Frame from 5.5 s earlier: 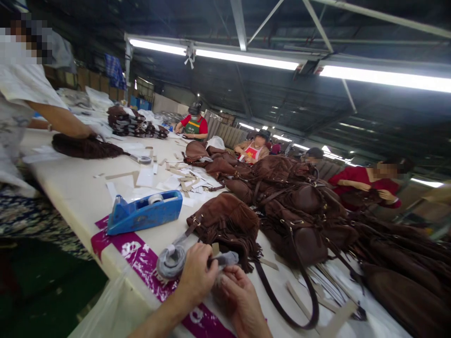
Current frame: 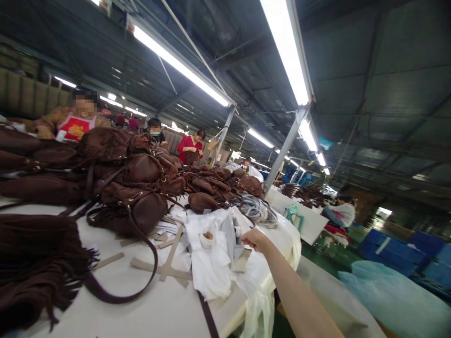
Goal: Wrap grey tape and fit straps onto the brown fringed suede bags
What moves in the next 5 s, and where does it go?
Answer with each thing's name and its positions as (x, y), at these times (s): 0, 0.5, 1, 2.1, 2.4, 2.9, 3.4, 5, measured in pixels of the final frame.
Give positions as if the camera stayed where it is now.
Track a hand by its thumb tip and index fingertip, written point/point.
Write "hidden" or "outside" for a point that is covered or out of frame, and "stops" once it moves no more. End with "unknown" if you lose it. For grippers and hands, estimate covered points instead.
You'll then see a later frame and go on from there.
right hand: (238, 233)/(241, 232) (240, 254)/(241, 252) outside outside outside outside outside outside

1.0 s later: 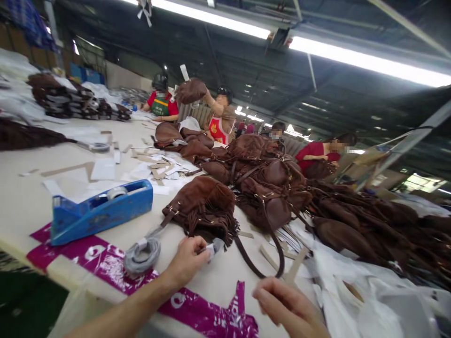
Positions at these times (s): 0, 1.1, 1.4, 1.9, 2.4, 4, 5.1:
grey-wrapped bag strap: (212, 249) (213, 251) (214, 255) (209, 256) (203, 261) (209, 241) (233, 265)
left hand: (211, 253)/(209, 257) (208, 249)/(205, 259) (209, 251)/(206, 256) (210, 248)/(205, 251) (198, 263)/(199, 266) (209, 235)/(204, 242) (229, 281)/(236, 286)
right hand: (259, 290)/(260, 302) (214, 268)/(214, 267) (213, 267)/(220, 264) (216, 259)/(210, 252) (215, 261)/(209, 252) (215, 238)/(210, 249) (232, 261)/(227, 258)

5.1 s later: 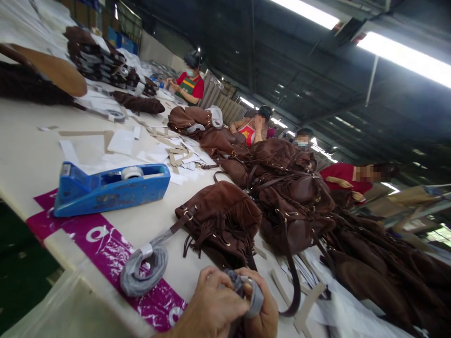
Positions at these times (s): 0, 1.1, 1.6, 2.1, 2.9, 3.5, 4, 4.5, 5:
grey-wrapped bag strap: (248, 293) (250, 296) (248, 298) (242, 297) (240, 307) (245, 303) (246, 302) (245, 298) (251, 300)
left hand: (243, 315)/(251, 325) (239, 291)/(239, 281) (233, 301)/(245, 295) (230, 296)/(237, 300) (228, 291)/(232, 309) (240, 307)/(233, 305) (242, 302)/(244, 300) (239, 307)/(232, 317) (243, 323)/outside
right hand: (246, 287)/(239, 278) (247, 285)/(237, 273) (241, 285)/(234, 278) (237, 287)/(230, 276) (234, 294)/(224, 286) (237, 292)/(232, 284) (241, 287)/(236, 279) (238, 286)/(232, 286) (239, 287)/(236, 290)

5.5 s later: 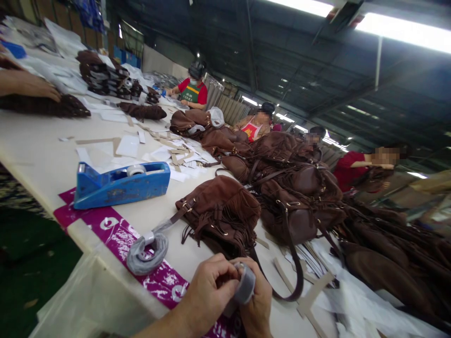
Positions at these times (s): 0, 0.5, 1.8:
grey-wrapped bag strap: (243, 283) (233, 285) (215, 288)
left hand: (236, 285)/(238, 292) (224, 272)/(222, 276) (215, 267)/(218, 274)
right hand: (236, 270)/(233, 268) (230, 272)/(226, 275) (220, 277)/(210, 277)

